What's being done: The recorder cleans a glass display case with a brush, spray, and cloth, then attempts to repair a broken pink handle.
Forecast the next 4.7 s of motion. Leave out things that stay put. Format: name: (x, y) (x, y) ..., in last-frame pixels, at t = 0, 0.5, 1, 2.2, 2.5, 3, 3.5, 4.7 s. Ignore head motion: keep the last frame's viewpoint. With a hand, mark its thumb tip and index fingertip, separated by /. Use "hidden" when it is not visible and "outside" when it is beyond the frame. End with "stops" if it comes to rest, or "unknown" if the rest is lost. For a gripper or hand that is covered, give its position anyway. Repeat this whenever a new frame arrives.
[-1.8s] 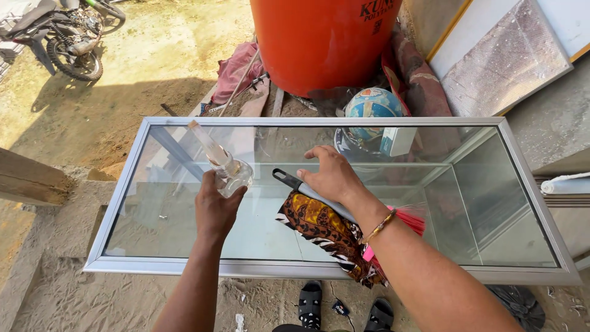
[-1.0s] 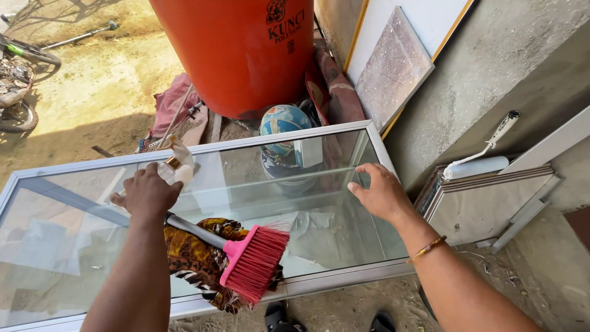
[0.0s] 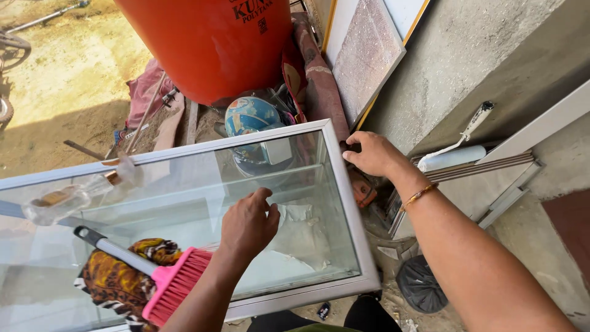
pink hand brush with grey handle: (159, 275) (159, 275) (159, 275) (159, 275) (159, 275) (159, 275) (159, 275) (194, 244)
glass display case: (166, 235) (166, 235) (166, 235) (205, 227) (208, 224) (206, 226) (189, 240) (220, 209)
left hand: (274, 207)/(268, 198) (320, 219)/(314, 228) (348, 286)/(326, 321) (349, 248)/(337, 251) (351, 246)/(337, 252) (346, 257)/(351, 257) (316, 249)/(276, 290) (154, 330)/(150, 322)
right hand: (346, 154)/(351, 141) (347, 146)/(349, 127) (311, 126)/(311, 110) (312, 117)/(309, 119) (313, 115)/(313, 118) (316, 116)/(316, 118) (307, 120)/(297, 111) (179, 268)/(179, 215)

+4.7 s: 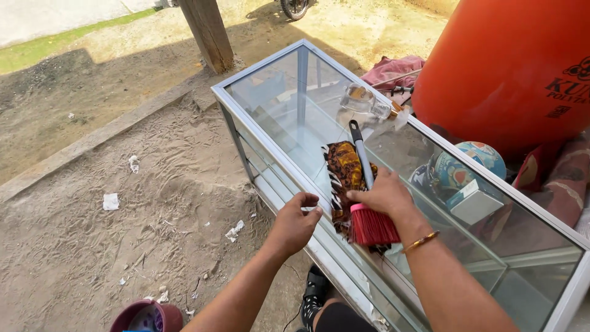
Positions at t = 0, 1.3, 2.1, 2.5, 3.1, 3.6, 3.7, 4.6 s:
clear spray bottle: (373, 106) (380, 105) (348, 146) (344, 153) (344, 156) (358, 167) (358, 168) (393, 193)
pink hand brush with grey handle: (371, 196) (262, 92) (250, 83) (257, 88) stops
brown and yellow patterned cloth: (347, 180) (265, 66) (253, 64) (261, 64) (274, 42) (310, 100) (311, 100) (371, 102)
left hand: (318, 209)/(314, 201) (255, 81)/(262, 73) (290, 88)/(293, 62) (274, 81)/(268, 61) (271, 29)/(265, 22) (324, 106)/(330, 83) (332, 103)/(329, 78) (378, 111)/(393, 96)
right hand: (351, 196)/(383, 170) (393, 93)/(392, 104) (352, 111)/(362, 107) (343, 118)/(349, 114) (342, 120)/(349, 119) (361, 131)/(368, 130) (361, 131)/(368, 131) (403, 154)/(413, 152)

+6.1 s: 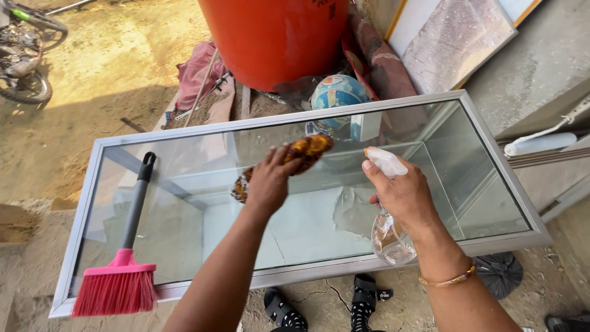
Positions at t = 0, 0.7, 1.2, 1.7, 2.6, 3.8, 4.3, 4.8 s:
clear spray bottle: (390, 212) (363, 209) (361, 225) (367, 229) (417, 209) (474, 182) (574, 187) (577, 194)
brown and yellow patterned cloth: (284, 164) (304, 237) (260, 203) (209, 196) (230, 198) (254, 143) (447, 126) (421, 132)
left hand: (281, 174)/(299, 159) (302, 248)/(322, 231) (279, 211)/(287, 185) (208, 204)/(218, 185) (260, 220)/(236, 186) (270, 144)/(250, 130) (459, 137)/(461, 118) (415, 143)/(425, 128)
right hand: (365, 162)/(367, 153) (329, 162)/(330, 152) (324, 183)/(326, 172) (330, 187)/(332, 174) (377, 175)/(369, 162) (446, 140)/(442, 133) (552, 138)/(543, 131) (551, 146)/(548, 135)

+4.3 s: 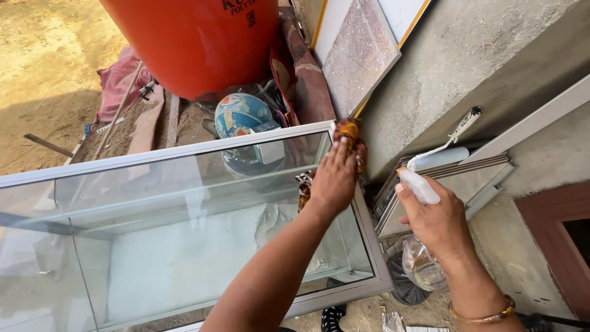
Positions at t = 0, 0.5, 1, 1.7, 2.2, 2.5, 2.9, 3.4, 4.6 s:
clear spray bottle: (420, 238) (422, 246) (404, 246) (408, 251) (402, 228) (322, 233) (243, 257) (276, 254) (378, 257)
brown and yellow patterned cloth: (337, 159) (313, 165) (341, 262) (211, 156) (352, 263) (196, 227) (70, 258) (100, 224) (150, 244)
left hand: (348, 171)/(352, 151) (306, 177)/(317, 161) (360, 267)/(374, 252) (225, 160)/(221, 144) (344, 279)/(361, 259) (190, 246)/(195, 222) (88, 268)/(65, 246) (120, 229)/(106, 213) (172, 253)/(156, 236)
right hand: (400, 186)/(401, 174) (398, 195)/(403, 180) (381, 190)/(387, 178) (385, 195)/(389, 186) (376, 177)/(378, 169) (278, 195)/(283, 184) (193, 245)/(209, 240) (230, 236)/(245, 235) (328, 221)/(336, 211)

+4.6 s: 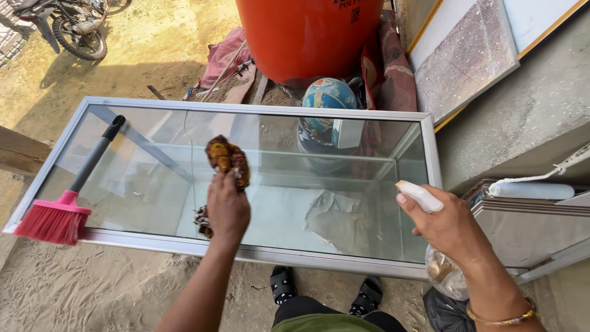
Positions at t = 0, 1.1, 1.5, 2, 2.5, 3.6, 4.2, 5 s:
clear spray bottle: (438, 244) (396, 319) outside outside outside (497, 300) (516, 313) (523, 248)
brown and yellow patterned cloth: (224, 175) (199, 201) (317, 222) (284, 205) (426, 240) (374, 195) (409, 269) (411, 141)
left hand: (238, 189)/(230, 170) (205, 216)/(198, 195) (324, 239)/(328, 216) (291, 218)/(280, 195) (430, 272)/(442, 247) (360, 208)/(372, 192) (434, 276)/(454, 265) (405, 141)/(417, 118)
right hand: (396, 195)/(403, 192) (368, 287)/(374, 274) (407, 301)/(414, 292) (408, 301)/(412, 304) (477, 296)/(475, 287) (483, 264)/(478, 256) (504, 273)/(499, 267) (504, 230)/(494, 221)

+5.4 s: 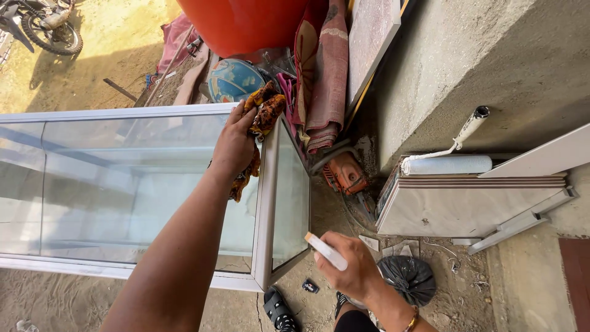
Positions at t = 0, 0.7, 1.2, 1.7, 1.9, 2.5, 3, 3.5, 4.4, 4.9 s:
clear spray bottle: (337, 266) (374, 259) (383, 254) (370, 240) (350, 235) (243, 212) (178, 205) (120, 190) (123, 168) (130, 171)
brown and yellow patterned cloth: (256, 131) (274, 193) (276, 144) (277, 250) (248, 253) (243, 219) (47, 195) (183, 222) (150, 219) (53, 211)
left hand: (245, 138)/(256, 107) (297, 203)/(294, 189) (304, 142)/(300, 122) (291, 279)/(289, 266) (285, 289)/(282, 280) (245, 251)/(252, 233) (69, 208)/(47, 194) (183, 247)/(184, 231) (143, 239)/(146, 218) (81, 226)/(67, 193)
right hand: (315, 255)/(321, 257) (354, 241)/(351, 230) (362, 236)/(363, 225) (350, 222)/(348, 208) (329, 216)/(330, 203) (222, 184)/(233, 171) (151, 179)/(169, 168) (86, 170)/(106, 155) (97, 151)/(110, 128) (114, 174)/(120, 122)

